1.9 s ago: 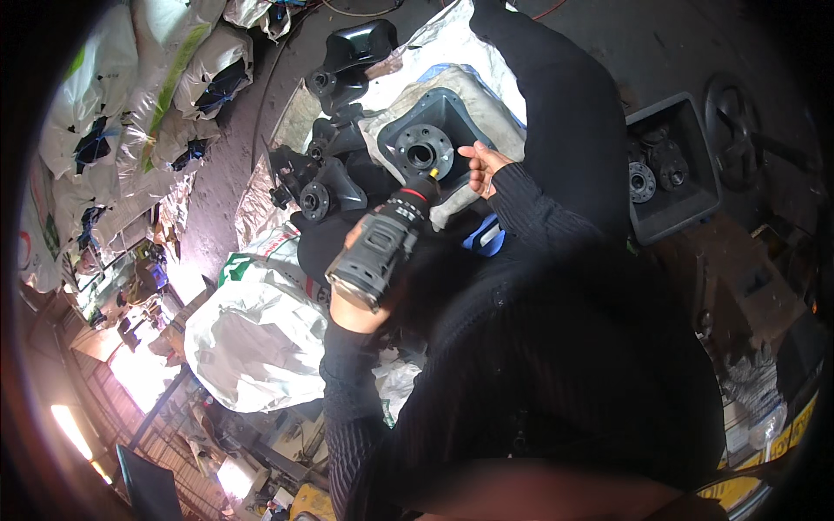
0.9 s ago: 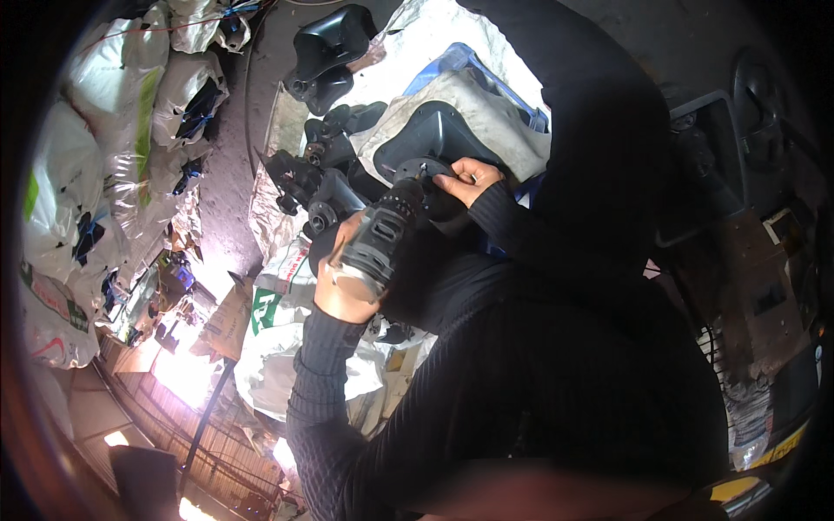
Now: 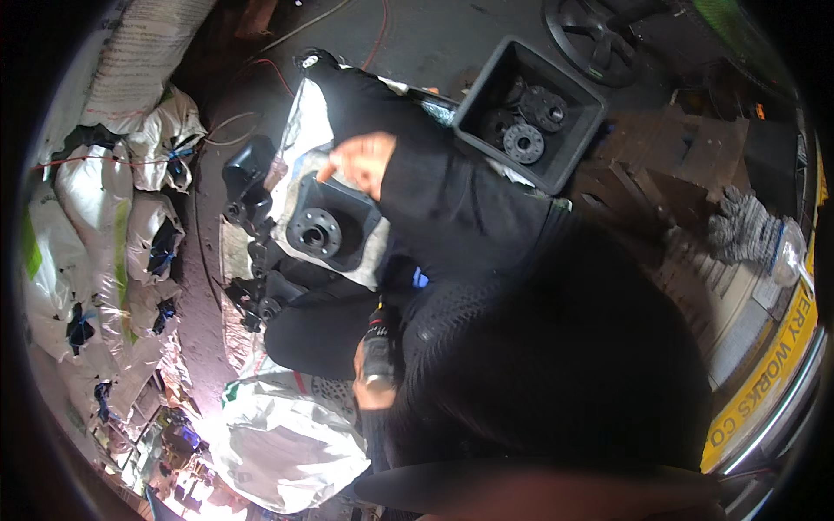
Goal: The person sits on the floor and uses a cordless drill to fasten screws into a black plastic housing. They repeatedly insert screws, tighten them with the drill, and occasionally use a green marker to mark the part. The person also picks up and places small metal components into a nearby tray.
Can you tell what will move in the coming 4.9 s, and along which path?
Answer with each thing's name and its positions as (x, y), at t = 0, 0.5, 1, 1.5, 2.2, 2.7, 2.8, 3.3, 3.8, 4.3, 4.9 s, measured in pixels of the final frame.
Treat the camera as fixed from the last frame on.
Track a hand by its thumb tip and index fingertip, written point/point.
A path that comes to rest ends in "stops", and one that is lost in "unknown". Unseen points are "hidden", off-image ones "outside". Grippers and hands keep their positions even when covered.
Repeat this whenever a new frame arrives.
black plastic horn housing with flange: (326, 224) (326, 224) (326, 224) (326, 224) (326, 224) (326, 224) (326, 224) (326, 224) (326, 224) (290, 228) (377, 197)
green utility knife: hidden hidden hidden hidden hidden hidden hidden (469, 174) (276, 226) (253, 238) (302, 263)
left hand: (381, 367)/(372, 355) (399, 378)/(387, 364) (384, 375)/(368, 355) (382, 382)/(361, 359) (401, 389)/(375, 359) (401, 397)/(372, 384) (400, 396)/(372, 384) (363, 289)/(341, 244) (311, 229)/(286, 222) (276, 247)/(261, 248) (317, 266)/(285, 247)
right hand: (337, 173)/(327, 169) (410, 120)/(404, 101) (520, 218)/(513, 207) (483, 201)/(479, 197) (464, 180)/(462, 177) (463, 181)/(462, 179) (464, 181)/(463, 179) (496, 168)/(492, 167) (380, 197)/(367, 175) (342, 236)/(304, 179) (390, 218)/(364, 164)

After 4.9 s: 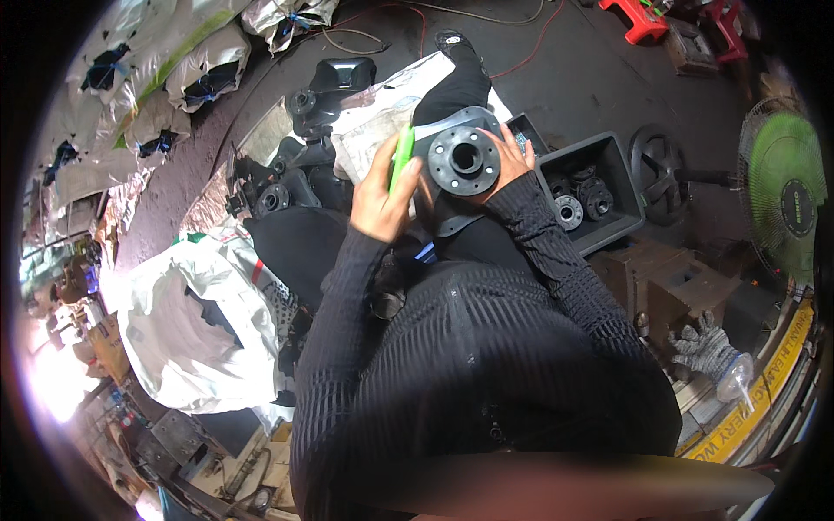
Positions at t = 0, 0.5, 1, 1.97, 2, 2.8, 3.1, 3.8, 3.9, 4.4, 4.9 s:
black plastic horn housing with flange: (461, 167) (443, 160) (439, 160) (446, 168) (449, 171) (449, 163) (451, 168) (455, 161) stops
green utility knife: (401, 156) (426, 194) (424, 192) (424, 187) (425, 191) (417, 176) (419, 190) (426, 172) (433, 173) (423, 188) (423, 174)
left hand: (416, 166)/(395, 135) (444, 197)/(423, 155) (437, 201)/(422, 157) (435, 196)/(432, 155) (436, 199)/(432, 158) (422, 189)/(430, 148) (425, 201)/(430, 158) (431, 181)/(441, 145) (441, 185)/(447, 148) (429, 197)/(432, 155) (427, 186)/(433, 148)
right hand: (461, 188)/(477, 135) (465, 167)/(465, 134) (462, 168)/(459, 136) (451, 198)/(468, 137) (455, 199)/(466, 136) (460, 195)/(467, 132) (469, 189)/(465, 139) (463, 201)/(495, 146) (453, 199)/(497, 145) (462, 195)/(460, 128) (452, 181)/(480, 123)

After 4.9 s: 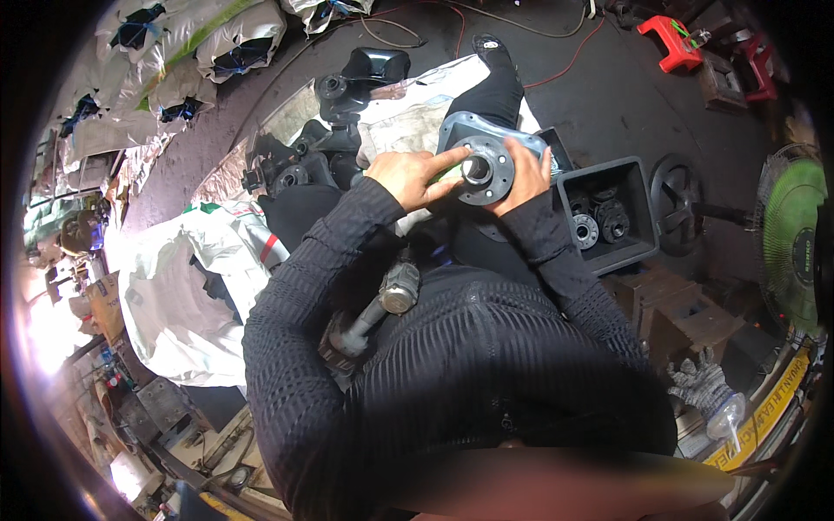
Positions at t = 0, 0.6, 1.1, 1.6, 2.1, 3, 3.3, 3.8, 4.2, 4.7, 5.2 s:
black plastic horn housing with flange: (485, 169) (479, 184) (458, 179) (404, 163) (415, 164) (415, 164) (415, 164) (415, 164) (409, 157) hidden hidden
black plastic horn housing: hidden hidden hidden hidden hidden (209, 273) (208, 276) (342, 189) (447, 204) (313, 156) (330, 391)
green utility knife: (450, 175) (440, 175) (390, 199) (352, 219) (550, 245) hidden hidden hidden hidden hidden hidden
round black flange with holes: (582, 231) (582, 231) (582, 231) (582, 231) (582, 231) (585, 221) (587, 222) (594, 216) (599, 233) hidden hidden
left hand: (453, 187)/(463, 149) (438, 189)/(459, 155) (360, 92)/(334, 65) (330, 180)/(355, 177) (222, 198)/(204, 174) (214, 289)/(206, 279) (217, 287)/(202, 294) (277, 221)/(278, 220) (435, 190)/(423, 183) (263, 158)/(271, 174) (277, 397)/(291, 396)
right hand: (477, 185)/(512, 131) (489, 203)/(472, 146) (479, 190)/(444, 136) (411, 174)/(412, 128) (551, 269)/(557, 253) (595, 222)/(596, 214) (592, 219)/(593, 212) (606, 211)/(607, 204) (607, 211)/(608, 203) (611, 218)/(611, 210) (613, 200)/(612, 190)

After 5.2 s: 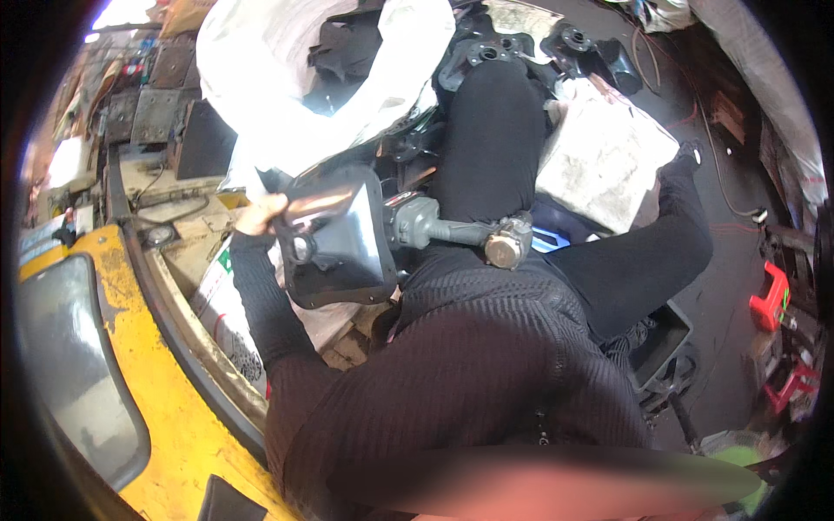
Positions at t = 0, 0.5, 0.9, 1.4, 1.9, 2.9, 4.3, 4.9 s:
black plastic horn housing: (334, 238) (398, 171) (596, 169) (607, 165) (592, 162) (579, 155) (587, 154) (589, 157)
round black flange with holes: hidden hidden (623, 336) (630, 175) (597, 165) (584, 158) (589, 156) (594, 157)
left hand: (282, 199)/(294, 210) (359, 73)/(359, 60) (601, 119)/(595, 104) (610, 147)/(605, 157) (593, 158)/(581, 135) (565, 144)/(562, 130) (569, 136)/(570, 123) (583, 134)/(583, 124)
right hand: (644, 329)/(650, 323) (685, 337)/(695, 333) (632, 334)/(638, 329) (620, 193)/(618, 174) (668, 284)/(670, 278) (630, 241)/(631, 235) (643, 262)/(648, 255) (656, 267)/(655, 262)

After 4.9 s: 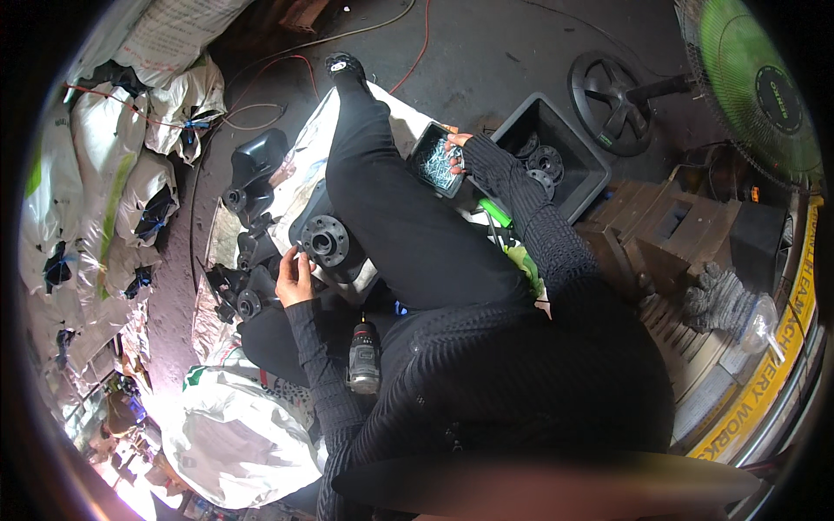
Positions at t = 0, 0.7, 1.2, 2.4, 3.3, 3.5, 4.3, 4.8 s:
handful of silver screws: (455, 155) (457, 153) (459, 147) (364, 294) (376, 260) (365, 272) (381, 236) hidden
left hand: (302, 256)/(295, 247) (304, 257)/(297, 249) (298, 253)/(294, 243) (350, 312)/(345, 306) (359, 301)/(357, 293) (355, 290)/(351, 283) (314, 275)/(314, 259) (303, 239)/(298, 237)
right hand: (455, 146)/(450, 145) (458, 140)/(440, 143) (459, 136)/(444, 139) (348, 278)/(353, 291) (366, 248)/(348, 240) (358, 255)/(342, 251) (362, 212)/(350, 226) (345, 219)/(358, 219)

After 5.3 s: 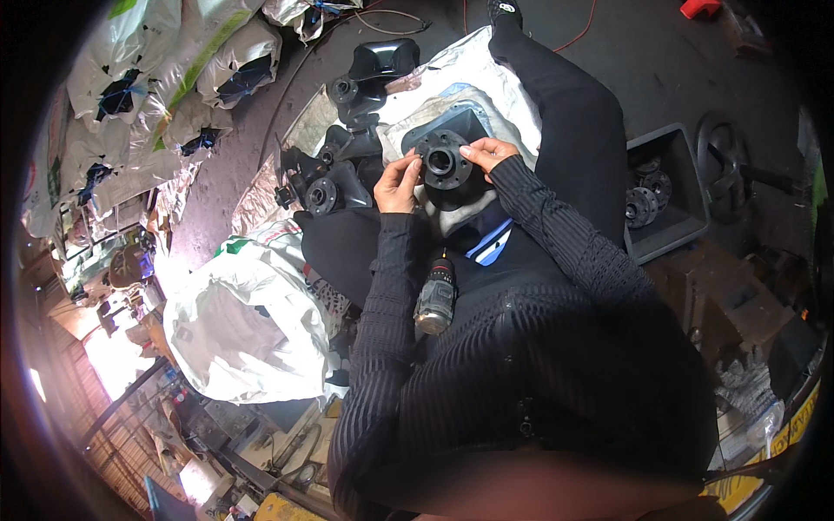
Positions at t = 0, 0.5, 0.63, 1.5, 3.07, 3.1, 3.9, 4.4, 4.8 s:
grey cordless drill: (435, 298) (435, 298) (435, 298) (435, 298) (368, 201) (369, 200) (375, 180) (386, 180) (367, 179)
left hand: (418, 164)/(412, 156) (415, 151)/(416, 150) (412, 152)/(414, 152) (410, 148)/(418, 151) (385, 230)/(371, 203) (385, 229)/(371, 201) (379, 213)/(376, 178) (388, 209)/(379, 165) (392, 210)/(381, 182)

